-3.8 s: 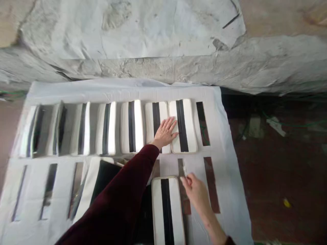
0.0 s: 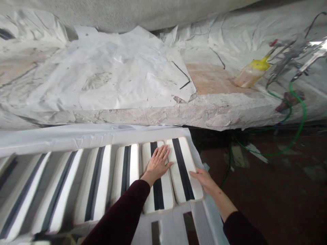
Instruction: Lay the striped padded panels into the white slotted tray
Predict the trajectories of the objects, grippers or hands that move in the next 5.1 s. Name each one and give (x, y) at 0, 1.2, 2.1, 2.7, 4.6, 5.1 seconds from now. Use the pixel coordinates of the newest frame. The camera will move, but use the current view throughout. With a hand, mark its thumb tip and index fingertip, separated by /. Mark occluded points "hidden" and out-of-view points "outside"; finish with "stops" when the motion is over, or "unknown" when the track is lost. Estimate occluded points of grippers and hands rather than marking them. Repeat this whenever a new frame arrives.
left hand: (173, 163)/(170, 149) (172, 162)/(170, 149) outside outside unknown
right hand: (189, 172)/(187, 171) (165, 189)/(166, 174) unknown

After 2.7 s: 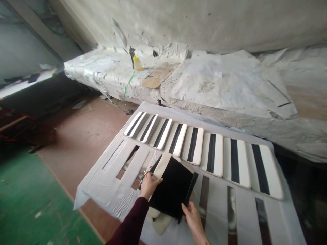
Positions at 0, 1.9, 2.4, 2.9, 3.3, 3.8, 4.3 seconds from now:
white padded panel with black stripe: (170, 189) (92, 157) (95, 148) (81, 141) (95, 156) (103, 154) (106, 154)
left hand: (160, 179)/(152, 175) (91, 166)/(94, 167) (86, 160)/(91, 162) (81, 158)/(87, 154) (94, 163)/(96, 165) (106, 158)/(110, 157) (104, 160)/(106, 160)
right hand: (184, 202)/(185, 202) (103, 163)/(108, 166) (105, 161)/(111, 164) unknown

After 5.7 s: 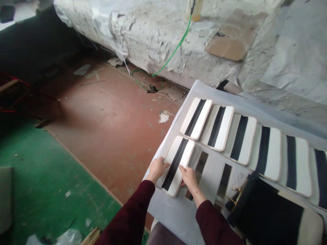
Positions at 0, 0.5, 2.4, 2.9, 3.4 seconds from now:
white padded panel with black stripe: (276, 216) (276, 216) (276, 216) outside outside
right hand: (180, 166)/(179, 174) (183, 163)/(185, 171) outside outside outside

